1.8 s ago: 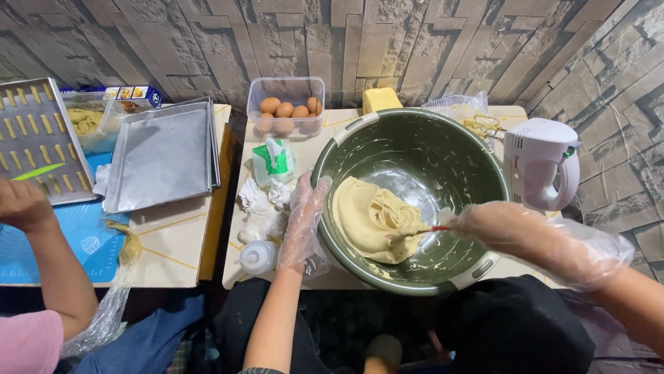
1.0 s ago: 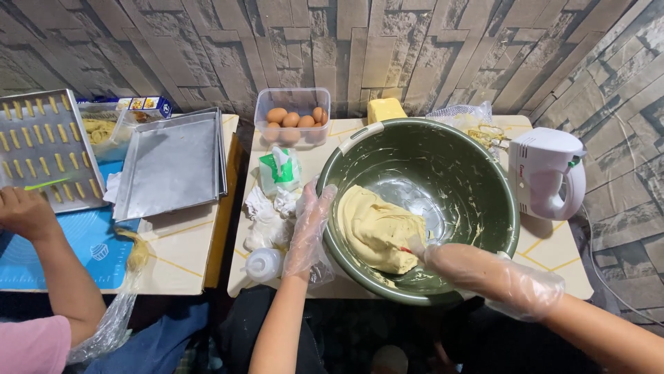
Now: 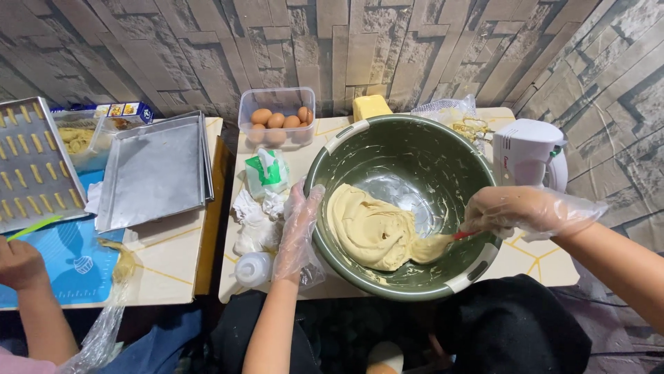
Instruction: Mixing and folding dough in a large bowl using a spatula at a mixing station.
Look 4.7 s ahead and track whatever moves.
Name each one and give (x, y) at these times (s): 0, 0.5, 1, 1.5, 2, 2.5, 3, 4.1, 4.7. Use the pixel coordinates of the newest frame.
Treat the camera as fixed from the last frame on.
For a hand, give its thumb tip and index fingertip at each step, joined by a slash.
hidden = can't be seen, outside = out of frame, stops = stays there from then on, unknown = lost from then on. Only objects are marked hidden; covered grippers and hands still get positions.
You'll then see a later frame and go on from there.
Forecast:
red spatula: (454, 238) (403, 259) (368, 232) (385, 198) (390, 209) (383, 216) (390, 213) (390, 190) (389, 237)
right hand: (465, 229)/(475, 235) (420, 260)/(425, 270) (381, 237)/(387, 252) (404, 201)/(410, 219) (411, 213)/(420, 223) (406, 226)/(403, 216) (407, 233)/(398, 223) (401, 217)/(398, 194) (413, 250)/(390, 231)

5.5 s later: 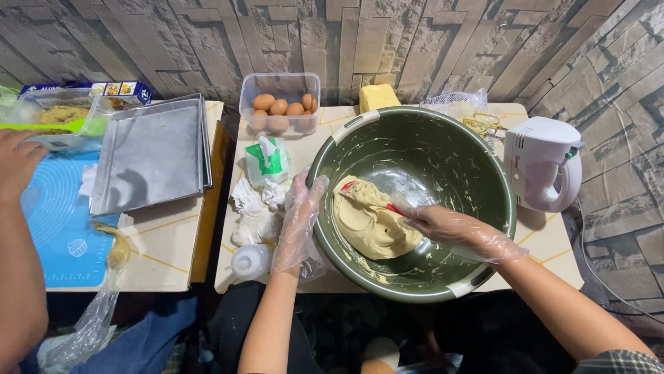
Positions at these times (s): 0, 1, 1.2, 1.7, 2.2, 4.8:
large green mixing bowl: (412, 203) (425, 214) (425, 216) (418, 213) (410, 201) (412, 202)
red spatula: (388, 206) (405, 226) (382, 245) (425, 266) (432, 217) (467, 218)
pale yellow dough: (376, 218) (386, 229) (382, 229) stops
left hand: (337, 173)/(323, 165) (341, 181)/(328, 177) (341, 180)/(329, 177) (340, 179)/(327, 175) (338, 195)/(316, 181) (327, 193)/(318, 179)
right hand: (398, 224)/(389, 208) (441, 227)/(429, 217) (405, 239)/(401, 236) (472, 276)/(469, 268) (496, 211)/(464, 214) (498, 207)/(497, 215)

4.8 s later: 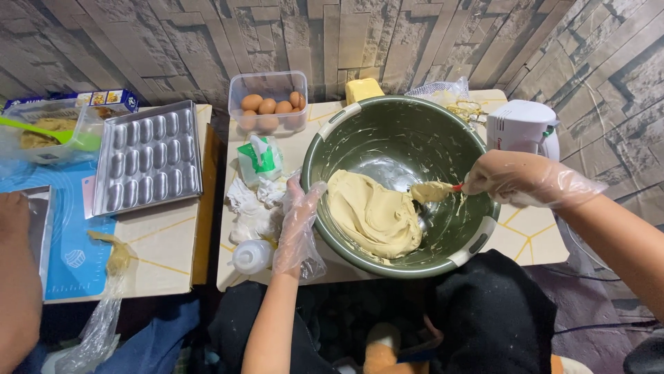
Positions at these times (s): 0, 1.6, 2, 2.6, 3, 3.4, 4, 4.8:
red spatula: (452, 188) (397, 239) (365, 243) (449, 241) stops
pale yellow dough: (372, 214) (366, 214) (358, 210) (371, 212) (370, 205) (366, 197) (370, 195) (370, 195)
left hand: (321, 182)/(311, 171) (315, 183)/(305, 171) (303, 191)/(286, 168) (335, 237)/(297, 209) (352, 221)/(300, 212) (323, 206)/(294, 195) (331, 188)/(314, 168) (446, 224)/(418, 209)
right hand: (482, 185)/(482, 193) (434, 223)/(444, 235) (405, 230)/(426, 240) (439, 204)/(442, 207) (427, 195)/(409, 196) (435, 169)/(404, 183) (412, 150)/(372, 161) (412, 118)/(381, 106)

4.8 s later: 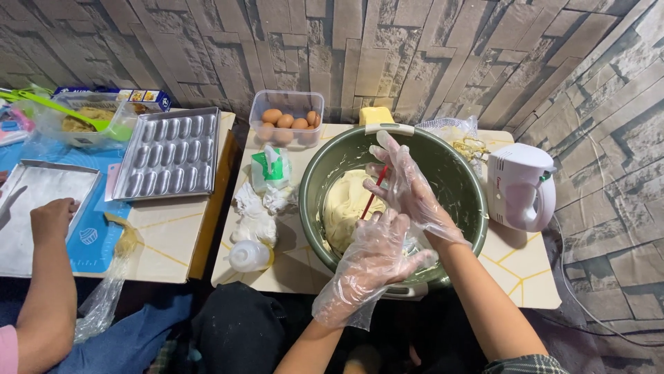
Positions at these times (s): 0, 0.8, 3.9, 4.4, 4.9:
large green mixing bowl: (393, 208) (393, 208) (382, 208) (379, 211) (377, 212)
red spatula: (369, 203) (369, 203) (344, 225) (384, 221) (371, 247)
pale yellow dough: (353, 208) (353, 208) (341, 204) (340, 212) (335, 215)
left hand: (428, 250)/(405, 233) (439, 273)/(444, 270) (276, 244)/(305, 228) (279, 248)/(310, 236) (283, 245)/(307, 232)
right hand: (404, 148)/(381, 133) (408, 160)/(392, 132) (381, 230)/(358, 218) (436, 244)/(405, 239) (412, 260)/(403, 249)

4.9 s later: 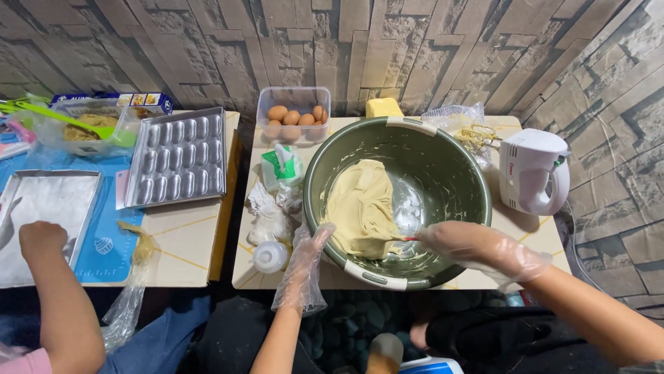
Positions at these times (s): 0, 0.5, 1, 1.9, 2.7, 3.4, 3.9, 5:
large green mixing bowl: (397, 203) (398, 206) (406, 211) (393, 207) (400, 206) (400, 200) (400, 197) (406, 213)
red spatula: (406, 239) (426, 184) (394, 180) (421, 198) (422, 182) (384, 228) (434, 204) (386, 218)
left hand: (304, 239)/(327, 226) (293, 229)/(318, 227) (305, 226)/(333, 220) (298, 221)/(326, 218) (298, 227)/(324, 218) (304, 230)/(321, 218) (360, 235)/(326, 224) (346, 263)/(311, 241)
right hand: (439, 249)/(428, 238) (467, 203)/(445, 202) (433, 189)/(401, 186) (467, 197)/(447, 202) (463, 185)/(446, 187) (409, 237)/(407, 237) (484, 220)/(464, 219) (408, 231)/(403, 213)

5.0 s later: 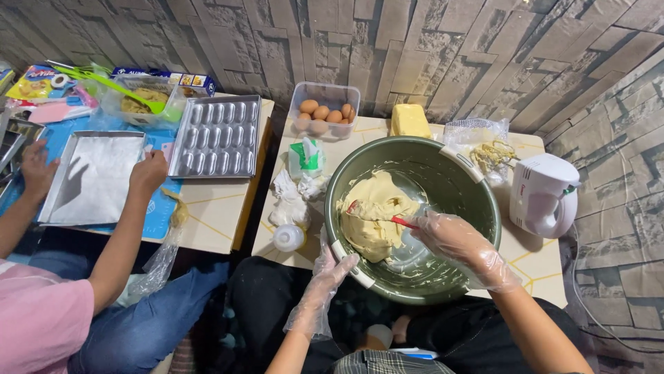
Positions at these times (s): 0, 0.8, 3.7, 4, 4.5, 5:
red spatula: (394, 219) (385, 227) (410, 193) (404, 194) (405, 195) (402, 204)
left hand: (353, 254)/(326, 230) (365, 258)/(358, 236) (365, 258)/(361, 238) (362, 257)/(360, 239) (363, 258)/(361, 241) (365, 259)/(364, 244)
right hand: (413, 233)/(410, 217) (420, 244)/(393, 238) (418, 203)/(416, 208) (437, 219)/(408, 204) (437, 222)/(409, 203) (428, 218)/(403, 209)

